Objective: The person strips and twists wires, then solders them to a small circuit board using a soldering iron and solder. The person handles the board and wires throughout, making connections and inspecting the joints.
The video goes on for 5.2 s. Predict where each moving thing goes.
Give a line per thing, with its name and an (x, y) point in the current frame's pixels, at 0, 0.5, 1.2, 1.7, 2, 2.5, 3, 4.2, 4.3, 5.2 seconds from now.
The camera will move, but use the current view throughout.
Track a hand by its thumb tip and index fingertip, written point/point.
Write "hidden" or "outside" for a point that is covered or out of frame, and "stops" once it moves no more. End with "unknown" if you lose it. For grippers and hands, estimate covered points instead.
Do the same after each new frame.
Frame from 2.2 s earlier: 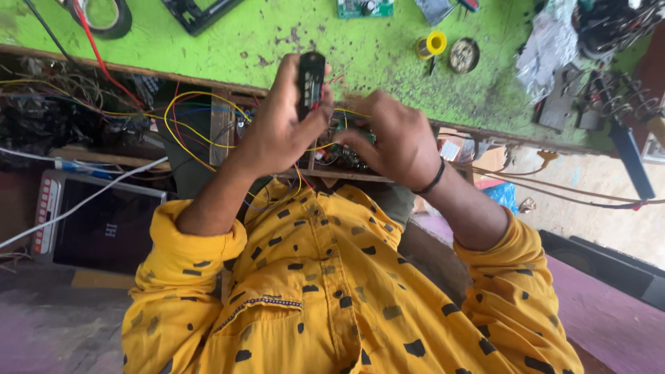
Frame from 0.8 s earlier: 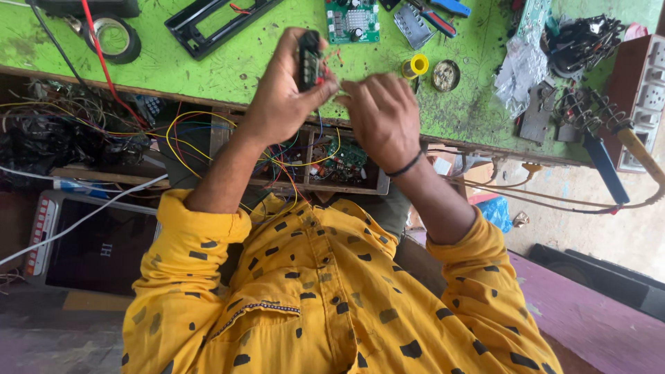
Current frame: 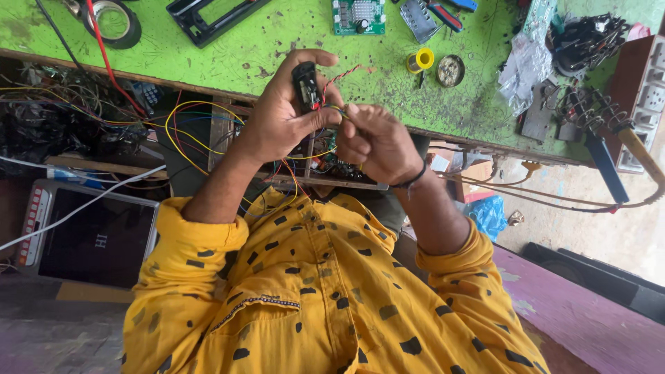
black audio module with circuit board and short wires: (306, 87) (300, 80) (297, 83) (286, 62) (295, 76) (302, 81) (303, 105) (316, 106) (318, 98) (327, 86)
left hand: (342, 117)/(332, 76) (341, 95)/(322, 67) (336, 98)/(320, 68) (328, 72)/(305, 45) (340, 85)/(323, 63) (342, 87)/(328, 71) (337, 106)/(323, 96) (348, 110)/(336, 100) (353, 106)/(341, 97) (359, 91)/(345, 82)
right hand: (354, 106)/(350, 128) (356, 89)/(355, 118) (357, 96)/(347, 121) (354, 97)/(373, 80) (354, 80)/(352, 102) (353, 87)/(352, 97) (351, 106)/(350, 117) (362, 119)/(359, 126) (363, 120)/(365, 116) (373, 105)/(370, 104)

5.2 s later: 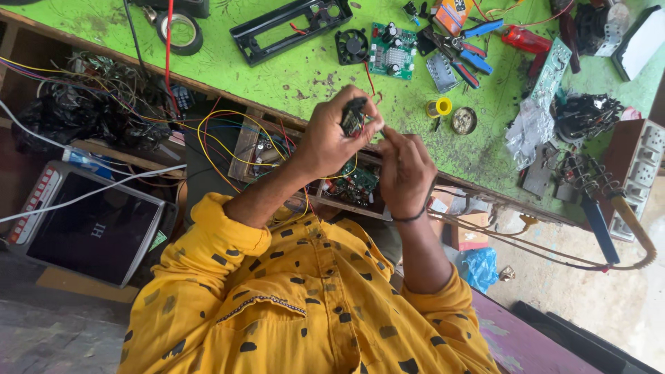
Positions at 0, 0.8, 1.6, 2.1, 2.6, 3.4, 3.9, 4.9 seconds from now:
black audio module with circuit board and short wires: (353, 116) hidden (359, 74) stops
thick white cable: (93, 191) (93, 191) (93, 191) (65, 202) (28, 215) (75, 59) (75, 104) (77, 251)
left hand: (381, 125)/(369, 115) (405, 103)/(380, 61) (175, 157)/(182, 172) unknown
right hand: (391, 139)/(388, 139) (409, 77)/(413, 71) (415, 56)/(411, 52) (425, 73)/(419, 76) (430, 90)/(427, 91) (423, 77)/(417, 75) (433, 86)/(426, 83) (355, 140)/(353, 112)

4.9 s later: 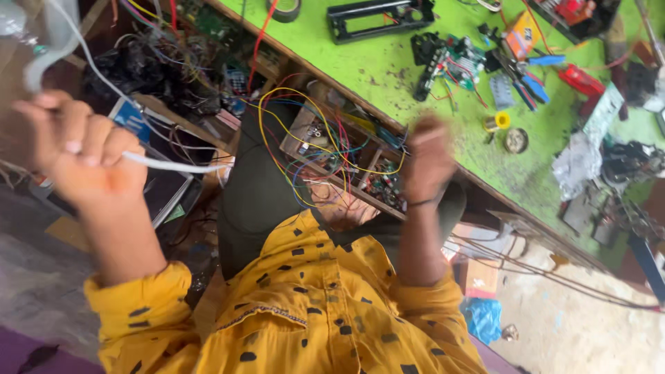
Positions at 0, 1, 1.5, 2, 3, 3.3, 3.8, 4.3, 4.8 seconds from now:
thick white cable: (151, 162) (353, 233) (245, 165) (237, 20) stops
long red wire: outside outside outside outside (170, 6) (175, 48) (239, 17) (242, 24) (239, 34)
left hand: (36, 95)/(61, 101) (75, 272)/(137, 255) (146, 138)/(159, 150) (205, 215)/(201, 231) (205, 19)/(202, 24) (182, 98)/(202, 117) (251, 59)/(278, 84) (274, 76)/(300, 93) (298, 106)/(307, 86)
right hand: (403, 143)/(407, 116) (282, 304)/(274, 296) (319, 236)/(314, 230) (540, 222)/(541, 222) (531, 244)/(546, 245) (486, 230)/(489, 220) (307, 129)/(324, 103) (314, 109)/(314, 104) (378, 111)/(379, 92)

